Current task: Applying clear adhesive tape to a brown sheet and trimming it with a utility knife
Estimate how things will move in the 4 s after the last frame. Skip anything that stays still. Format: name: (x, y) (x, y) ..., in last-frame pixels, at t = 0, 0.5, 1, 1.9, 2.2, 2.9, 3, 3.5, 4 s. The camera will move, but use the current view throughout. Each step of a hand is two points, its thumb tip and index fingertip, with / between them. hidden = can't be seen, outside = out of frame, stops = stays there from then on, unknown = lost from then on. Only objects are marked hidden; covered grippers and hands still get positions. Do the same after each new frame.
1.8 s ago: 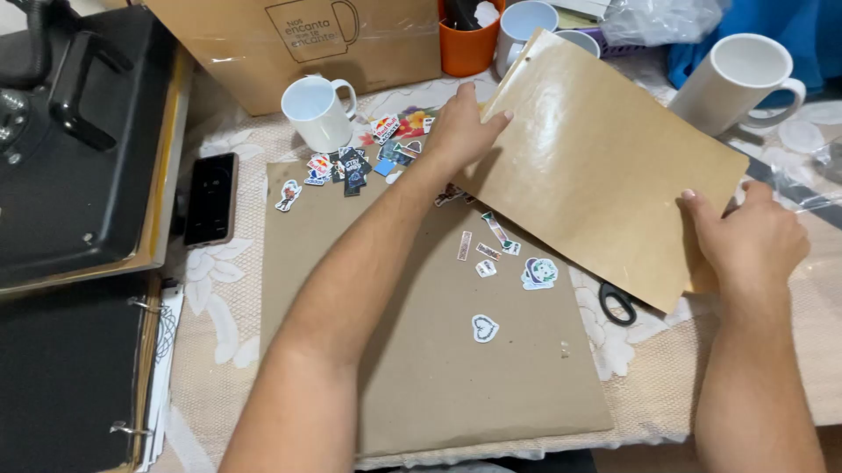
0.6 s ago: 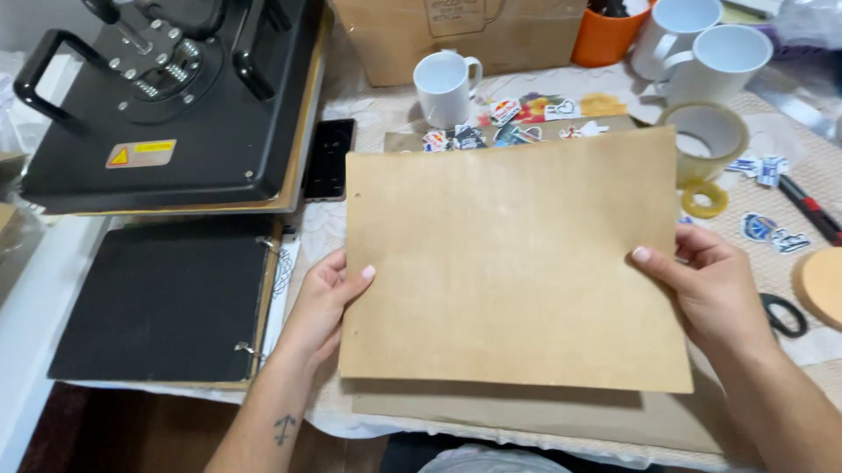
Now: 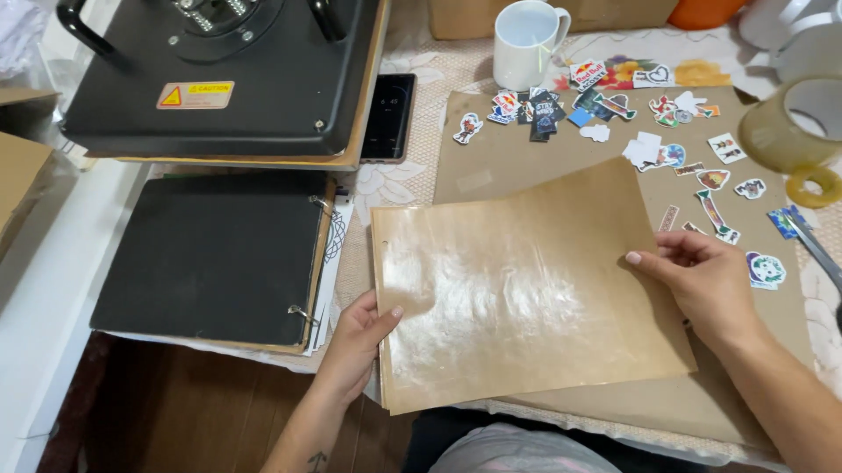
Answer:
glossy brown punched sheet: (526, 292) (537, 289) (537, 260) (525, 299) (526, 303) (518, 291) (524, 303) (523, 291) (525, 296)
brown punched sheet: (521, 294) (520, 293) (336, 320) (249, 233) stops
white heart sticker: (721, 300) (721, 300) (721, 300) (721, 300) (728, 301) (730, 237) (730, 237) (702, 229) hidden
round green and white sticker: (764, 271) (764, 271) (764, 271) (764, 271) (764, 271) (764, 271) (764, 271) (740, 215) (698, 135)
pink rectangular text sticker: (668, 219) (668, 219) (668, 219) (668, 219) (668, 219) (640, 155) stops
left hand: (402, 310)/(407, 287) (402, 307)/(410, 295) (219, 339)/(228, 320) (378, 350)/(364, 367) (564, 429)/(597, 344) (531, 428)/(567, 352) (533, 430)/(555, 365) (513, 366)/(523, 358) (519, 374)/(528, 364)
right hand: (631, 257)/(645, 245) (650, 252)/(662, 244) (663, 252)/(657, 241) (670, 340)/(646, 306) (699, 389)/(682, 326) (650, 185)/(651, 129) (722, 170)/(721, 108) (684, 311)/(721, 236) (677, 162)/(719, 106)

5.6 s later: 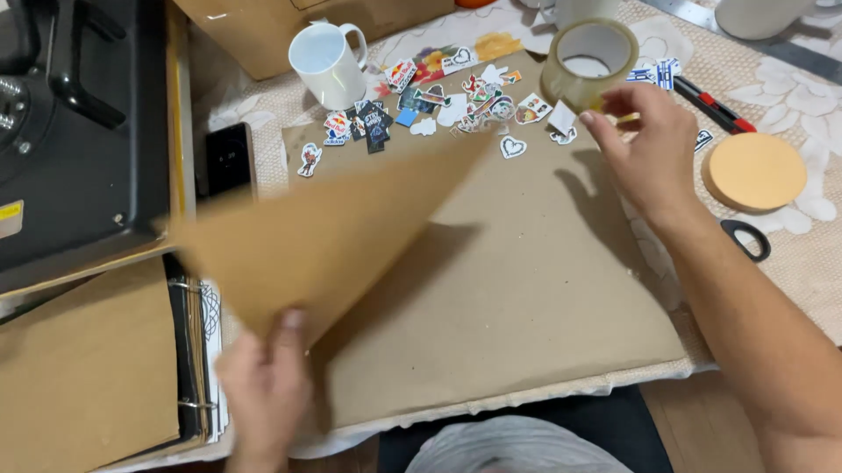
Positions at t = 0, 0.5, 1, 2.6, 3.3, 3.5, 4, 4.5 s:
glossy brown punched sheet: (322, 243) (96, 166) (58, 174) hidden (484, 309) (478, 298) (470, 293) (452, 276)
white heart sticker: (513, 147) (513, 147) (513, 147) (513, 147) (513, 147) (513, 147) (495, 135) (493, 135)
left hand: (283, 324)/(289, 336) outside outside unknown
right hand: (582, 122)/(598, 108) outside/(375, 448) outside/(369, 439) (634, 273)/(590, 300) (576, 243)/(588, 211) (581, 195)/(591, 178) (496, 166)/(514, 117) (509, 145)/(517, 115)

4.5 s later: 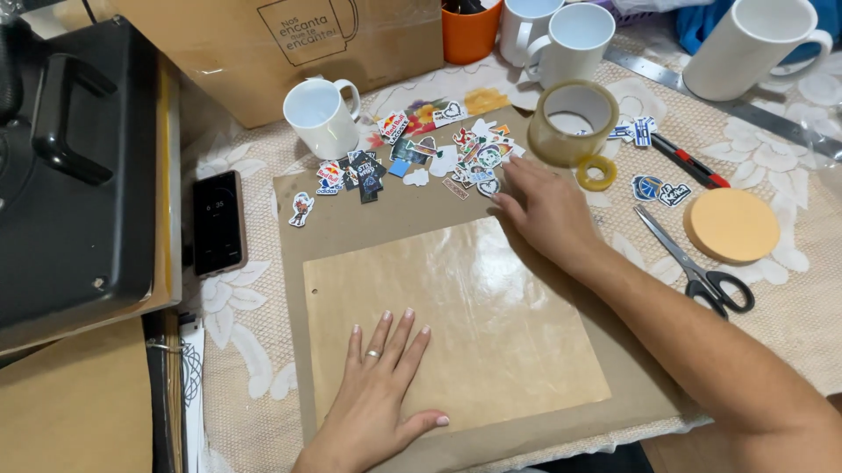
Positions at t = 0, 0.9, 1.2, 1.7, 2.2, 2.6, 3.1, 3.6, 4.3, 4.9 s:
glossy brown punched sheet: (450, 328) (454, 310) (440, 312) stops
wide roll of clear tape: (574, 122) (619, 92) (468, 249) (446, 304) (423, 328) (425, 318) (423, 324) (421, 312) (422, 311) (410, 349)
left hand: (450, 415)/(427, 328) (420, 312)/(389, 250) (428, 320)/(382, 262) (443, 394)/(445, 353) (415, 412)/(400, 326) (374, 337)/(385, 322) (382, 330)/(382, 335) (378, 300)/(374, 270) (372, 305)/(378, 306) (356, 308)/(368, 314)
right hand: (502, 195)/(508, 166) (650, 96)/(639, 94) (509, 277)/(462, 211) (459, 367)/(445, 335) (439, 367)/(430, 356) (449, 357)/(420, 338) (460, 357)/(418, 340) (430, 360)/(417, 337) (432, 358)/(421, 335) (442, 410)/(439, 350)

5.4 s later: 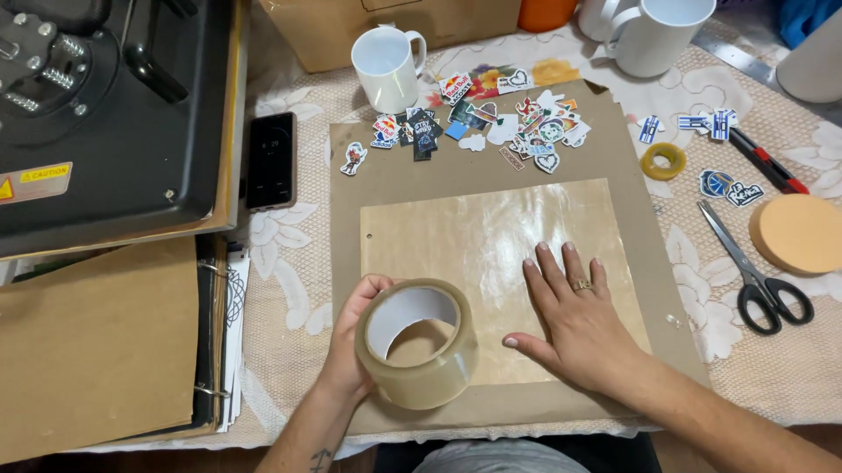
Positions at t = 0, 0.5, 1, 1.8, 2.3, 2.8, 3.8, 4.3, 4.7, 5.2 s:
wide roll of clear tape: (417, 342) (438, 340) (459, 341) (537, 385) (588, 333) (656, 292) (692, 280) (718, 296) (794, 339) (756, 360)
left hand: (397, 302)/(392, 298) (405, 295)/(405, 297) (417, 292)/(422, 298) (474, 325)/(479, 329) (407, 302)/(408, 305) (357, 287)/(360, 292) (326, 292)/(321, 293) (301, 300)/(296, 294) (293, 342)/(290, 338) (318, 384)/(312, 371)
right hand: (506, 340)/(527, 265) (503, 340)/(521, 261) (507, 358)/(534, 261) (551, 410)/(580, 382) (628, 338)/(626, 317) (676, 307)/(704, 238) (714, 299)/(711, 240) (746, 339)/(731, 266) (795, 357)/(788, 278) (749, 426)/(728, 322)

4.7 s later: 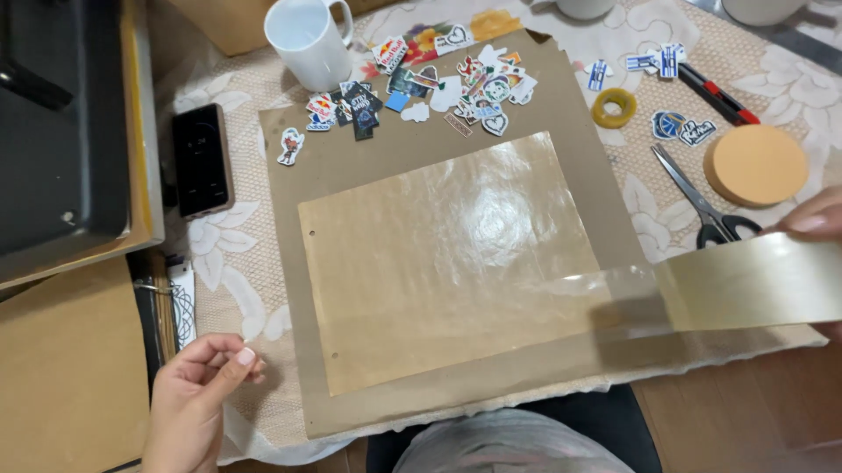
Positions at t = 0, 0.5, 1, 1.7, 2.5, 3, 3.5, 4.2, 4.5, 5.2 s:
wide roll of clear tape: (756, 282) (721, 308) (728, 293) (632, 130) (620, 116) (598, 123) (604, 124) (602, 118) (597, 121) (587, 123)
left hand: (252, 355)/(249, 352) (288, 393)/(279, 381) (291, 371)/(291, 368) (288, 236)/(286, 234) (296, 233)/(292, 231) (292, 229)/(289, 230) (308, 222)/(302, 227) stops
right hand: (760, 296)/(748, 218) (719, 373)/(691, 272) (721, 343)/(693, 251) (637, 179)/(619, 105) (627, 165)/(609, 98) (611, 166)/(593, 105) unknown

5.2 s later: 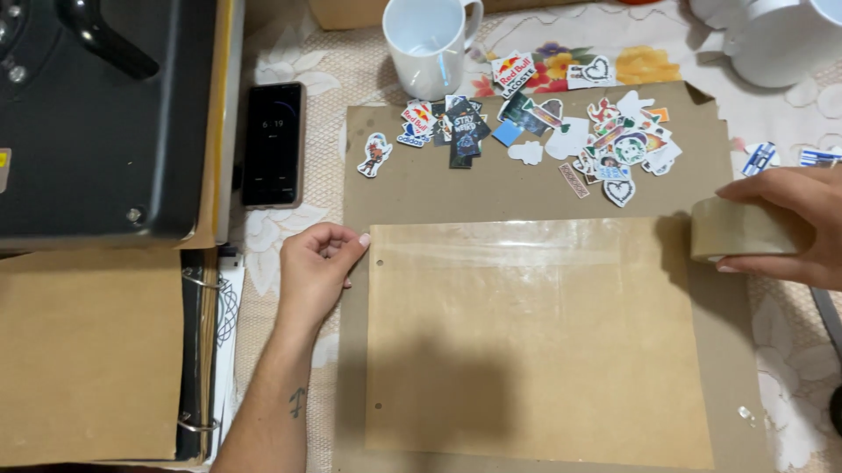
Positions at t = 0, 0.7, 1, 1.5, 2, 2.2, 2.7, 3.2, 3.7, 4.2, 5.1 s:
wide roll of clear tape: (750, 230) (736, 226) (735, 225) (732, 224) (730, 229) (724, 226) (724, 228) (723, 232) (731, 225) (731, 220) (750, 232)
left hand: (366, 237)/(361, 244) (369, 235)/(364, 242) (370, 238)/(365, 242) (371, 241)/(358, 244) (468, 302)/(434, 224) (498, 319)/(462, 233) (637, 319)/(609, 223) (677, 336)/(680, 238) (625, 319)/(613, 231) (431, 278)/(379, 216) (709, 314)/(674, 218)
right hand: (723, 272)/(727, 196) (724, 269)/(723, 188) (720, 269)/(719, 188) (719, 267)/(718, 188) (702, 262)/(709, 191) (694, 256)/(707, 190) (705, 262)/(714, 193) (706, 265)/(713, 197) (703, 256)/(714, 185) (706, 250)/(712, 183) (751, 262)/(727, 193)

